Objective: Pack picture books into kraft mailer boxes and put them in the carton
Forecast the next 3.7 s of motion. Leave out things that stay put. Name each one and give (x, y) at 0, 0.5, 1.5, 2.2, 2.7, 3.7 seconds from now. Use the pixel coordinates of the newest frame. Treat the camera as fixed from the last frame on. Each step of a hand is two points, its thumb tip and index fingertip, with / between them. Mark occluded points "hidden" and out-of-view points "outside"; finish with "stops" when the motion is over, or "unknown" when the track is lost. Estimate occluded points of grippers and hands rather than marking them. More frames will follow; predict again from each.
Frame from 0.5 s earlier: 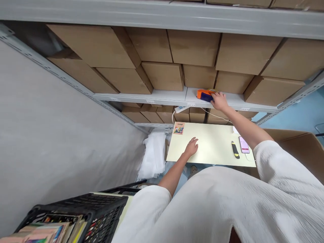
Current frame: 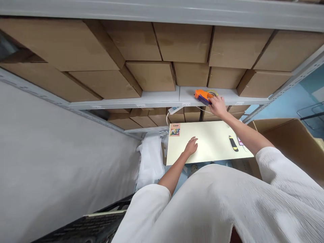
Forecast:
orange and blue tape dispenser: (205, 97) (220, 130) (226, 138) stops
left hand: (196, 144)/(198, 139) (203, 146)/(205, 142) (201, 150)/(202, 144) (169, 175)/(167, 167) (154, 180)/(152, 173) (159, 165)/(158, 162)
right hand: (208, 105)/(207, 99) (221, 135)/(222, 133) (218, 138)/(217, 137) (178, 154)/(177, 153) (159, 163)/(158, 161) (157, 151)/(157, 148)

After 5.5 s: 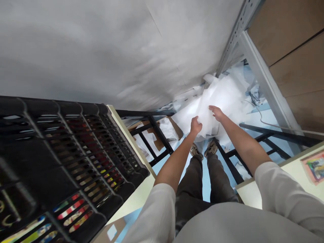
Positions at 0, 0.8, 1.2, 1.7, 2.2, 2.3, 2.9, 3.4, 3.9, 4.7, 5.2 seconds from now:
white foam wrapping sheet: (205, 115) (216, 115) (231, 131) outside (294, 220) (287, 217) (275, 205) (270, 198) (271, 192) (260, 188) (262, 190)
small pink picture book: (315, 167) (315, 167) (315, 167) (315, 167) (315, 167) (315, 167) (315, 167) (315, 167) (315, 167) (310, 158) (310, 160)
left hand: (200, 124)/(198, 115) (212, 123)/(212, 114) (225, 128)/(231, 116) outside (284, 230)/(294, 221) (275, 225)/(284, 214) (264, 212)/(268, 192) (261, 200)/(274, 184) (261, 194)/(277, 179) (254, 192)/(275, 181) (251, 189)/(274, 179)
right hand: (208, 108)/(208, 106) (220, 106)/(219, 103) (253, 114)/(246, 106) outside (285, 237)/(278, 219) (284, 234)/(279, 217) (284, 228)/(283, 211) (280, 224)/(277, 208) (288, 208)/(284, 194) (287, 155)/(294, 161) (289, 162)/(294, 163)

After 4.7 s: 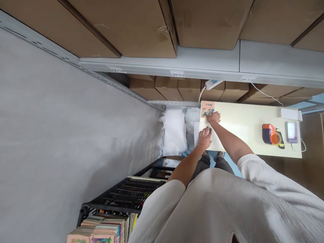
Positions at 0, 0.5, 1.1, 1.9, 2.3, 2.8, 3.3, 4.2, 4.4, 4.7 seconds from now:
white foam wrapping sheet: (211, 137) (213, 137) (216, 135) (233, 137) (228, 134) stops
small pink picture book: (208, 109) (207, 110) (230, 132) stops
left hand: (211, 141)/(212, 128) (210, 141)/(211, 128) (212, 140)/(213, 129) (227, 146)/(229, 135) (224, 144)/(227, 134) (223, 142)/(228, 135) (227, 140)/(227, 136) (226, 134)/(227, 133) (223, 136)/(221, 129) (222, 137)/(222, 130)
right hand: (206, 115)/(213, 112) (210, 116)/(213, 114) (233, 136)/(235, 136) (240, 139)/(242, 137) (232, 139)/(233, 134) (232, 141)/(228, 136) (231, 137)/(234, 135) (232, 133)/(229, 134) (230, 134)/(228, 134) (234, 134)/(232, 133)

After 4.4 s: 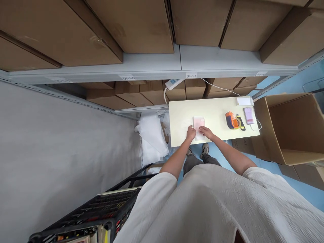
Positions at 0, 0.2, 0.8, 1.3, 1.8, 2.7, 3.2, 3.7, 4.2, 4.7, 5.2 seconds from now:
black and yellow utility knife: (241, 122) (241, 122) (241, 122) (241, 122) (241, 122) (239, 122) (239, 121) (231, 112) (200, 125) (193, 125) (190, 127)
white foam wrapping sheet: (199, 127) (199, 127) (198, 127) (188, 129) (195, 125) stops
small pink picture book: (199, 125) (199, 125) (198, 125) (187, 127) (194, 124) stops
left hand: (195, 131)/(193, 126) (194, 132)/(194, 126) (196, 132)/(196, 128) (185, 134)/(185, 133) (194, 134)/(194, 129) (220, 133)/(222, 129) (219, 134)/(221, 131) (211, 132)/(213, 128) (184, 138)/(186, 133) (181, 139)/(182, 134) (181, 142)/(183, 136)
right hand: (199, 128)/(198, 128) (203, 127)/(202, 127) (203, 125)/(202, 126) (193, 132)/(193, 131) (203, 131)/(202, 129) (238, 128)/(238, 125) (240, 126)/(240, 122) (231, 115)/(230, 114) (200, 127)/(200, 127) (194, 125)/(196, 127) (191, 127)/(192, 128)

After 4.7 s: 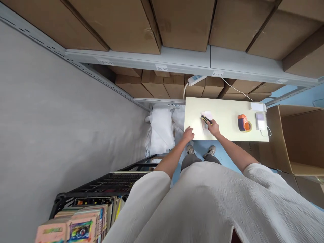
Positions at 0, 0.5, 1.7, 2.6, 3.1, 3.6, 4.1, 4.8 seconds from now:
black and yellow utility knife: (207, 121) (203, 123) (218, 125) (268, 92) (257, 67) (264, 68) stops
white foam wrapping sheet: (207, 120) (207, 120) (207, 123) (206, 120) (207, 120) (207, 122) (207, 123) (198, 115)
small pink picture book: (207, 118) (207, 118) (206, 121) (206, 119) (207, 119) (206, 121) (206, 121) (198, 113)
left hand: (192, 134)/(193, 129) (191, 136)/(193, 131) (201, 134)/(203, 129) (212, 130)/(213, 127) (210, 131)/(210, 126) (202, 127)/(200, 123) (204, 124)/(200, 122) (197, 120)/(196, 115)
right hand: (207, 121)/(208, 124) (204, 123)/(204, 124) (218, 126)/(219, 128) (267, 98)/(265, 92) (261, 70)/(259, 67) (230, 102)/(227, 100) (212, 126)/(211, 124) (202, 120)/(201, 118)

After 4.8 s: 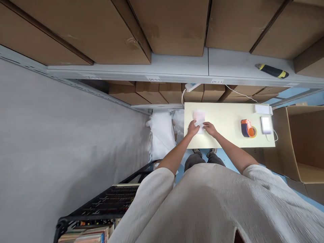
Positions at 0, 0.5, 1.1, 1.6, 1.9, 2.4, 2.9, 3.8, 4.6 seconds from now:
white foam wrapping sheet: (199, 122) (191, 114) (192, 117) (197, 117) (197, 117) (197, 117) (197, 117) (197, 117) hidden
small pink picture book: (199, 119) (192, 112) (192, 114) (196, 115) (196, 115) (196, 115) (196, 115) (196, 115) hidden
left hand: (198, 127)/(197, 121) (193, 122)/(193, 116) (193, 126)/(193, 121) (207, 138)/(207, 131) (200, 156)/(198, 147) outside outside outside (215, 163)/(221, 150)
right hand: (204, 127)/(203, 124) (196, 121)/(194, 119) (202, 123)/(200, 121) (218, 133)/(215, 132) (206, 146)/(203, 145) outside outside outside (233, 158)/(224, 154)

